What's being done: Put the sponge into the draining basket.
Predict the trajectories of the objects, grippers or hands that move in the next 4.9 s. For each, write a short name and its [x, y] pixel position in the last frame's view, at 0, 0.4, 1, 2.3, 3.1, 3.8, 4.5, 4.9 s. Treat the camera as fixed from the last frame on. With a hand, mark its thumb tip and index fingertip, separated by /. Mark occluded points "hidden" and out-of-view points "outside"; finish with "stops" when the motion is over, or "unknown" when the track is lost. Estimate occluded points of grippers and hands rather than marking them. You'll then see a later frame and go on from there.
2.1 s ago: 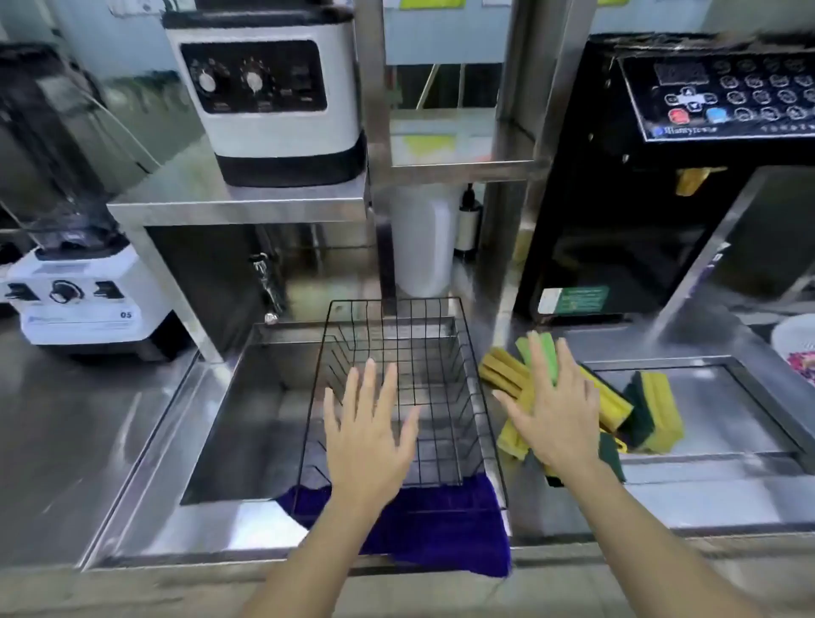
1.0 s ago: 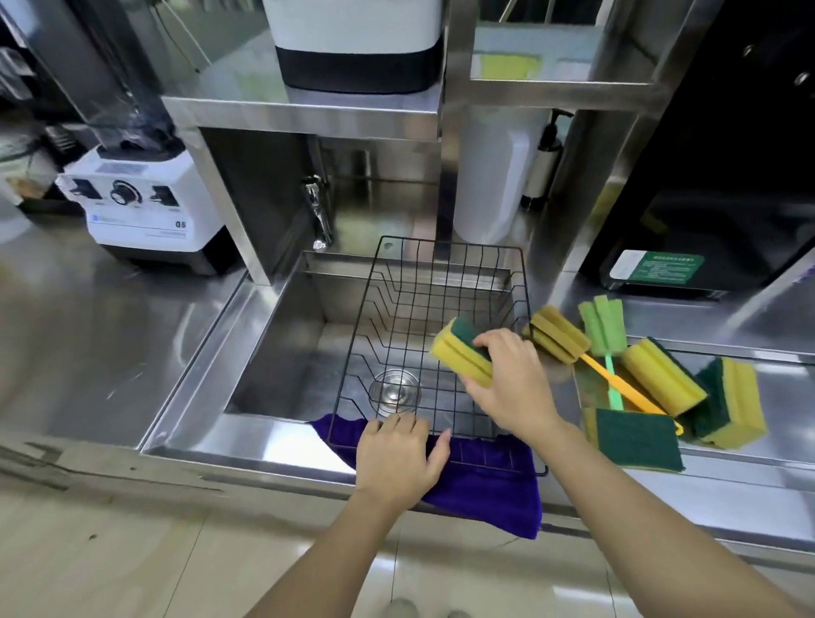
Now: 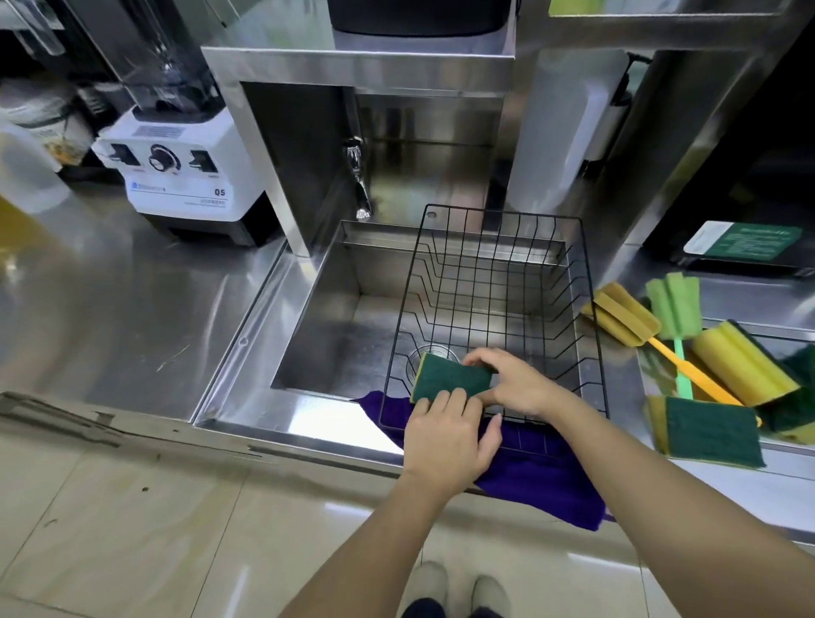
green and yellow sponge: [450, 381] [433, 384] stops
green and yellow sponge: [707, 431] [707, 431] [662, 417] [458, 322] [434, 340] stops
green and yellow sponge: [744, 363] [744, 363] [744, 363] [744, 363] [744, 363] [744, 363] [714, 338] [698, 250]
left hand: [492, 411]/[468, 414] [502, 418]/[474, 421] [573, 433]/[535, 437] [462, 402]/[436, 414] [462, 403]/[437, 414] [508, 413]/[471, 419] [583, 430]/[542, 435] [568, 418]/[530, 428]
right hand: [470, 403]/[458, 368] [477, 383]/[471, 346] [633, 388]/[702, 382] [477, 322]/[485, 317] [463, 332]/[453, 326] [520, 303]/[512, 291] [722, 372]/[749, 344] [645, 274]/[700, 265]

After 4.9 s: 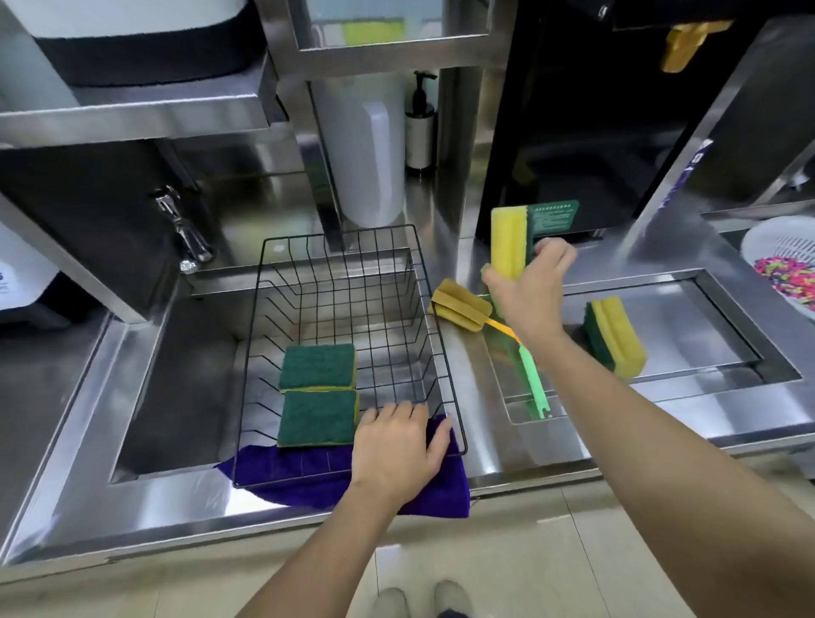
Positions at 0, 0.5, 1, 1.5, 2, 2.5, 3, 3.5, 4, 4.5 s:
green and yellow sponge: [512, 242] [335, 280] [311, 318] [312, 325] stops
green and yellow sponge: [615, 338] [615, 338] [615, 338] [615, 338] [615, 338] [596, 336] [602, 306] [494, 231] [361, 253] [326, 283]
left hand: [443, 418]/[416, 435] [356, 410]/[339, 431] [356, 412]/[344, 432] [355, 413]/[344, 436] [424, 413]/[403, 426] [447, 420]/[437, 437] [448, 413]/[439, 422] [403, 405]/[397, 422] [365, 406]/[361, 421] [368, 404]/[365, 419]
right hand: [487, 269]/[529, 252] [325, 319]/[362, 279] [303, 340]/[337, 310] [317, 345]/[328, 324] [419, 297]/[422, 282] [560, 334]/[582, 317] [580, 320]/[616, 315] [487, 246]/[513, 226] [357, 257]/[382, 234] [327, 262]/[353, 266]

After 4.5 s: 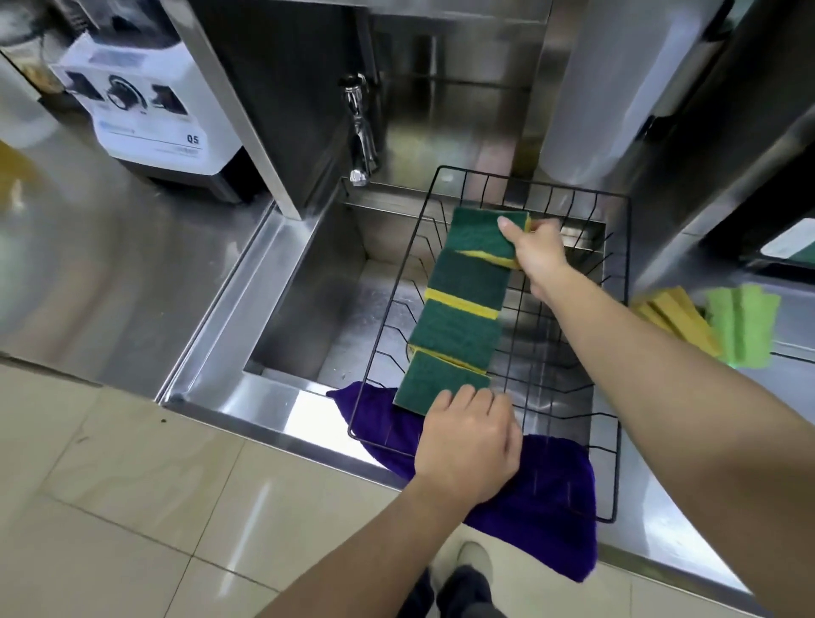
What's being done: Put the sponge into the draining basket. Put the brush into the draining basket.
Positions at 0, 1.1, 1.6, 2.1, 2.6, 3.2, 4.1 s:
yellow sponge brush with orange handle: [681, 325] [681, 325] [681, 325] [681, 372] [689, 243] [515, 324] [518, 329]
left hand: [505, 408]/[494, 419] [505, 411]/[492, 425] [521, 416]/[500, 429] [557, 481]/[516, 459] [557, 483]/[517, 460] [554, 484]/[522, 463] [564, 475]/[530, 455]
right hand: [500, 214]/[524, 225] [547, 240]/[550, 233] [680, 348]/[728, 324] [708, 408]/[703, 404] [657, 244]/[663, 267] [503, 339]/[510, 335] [682, 323]/[675, 333]

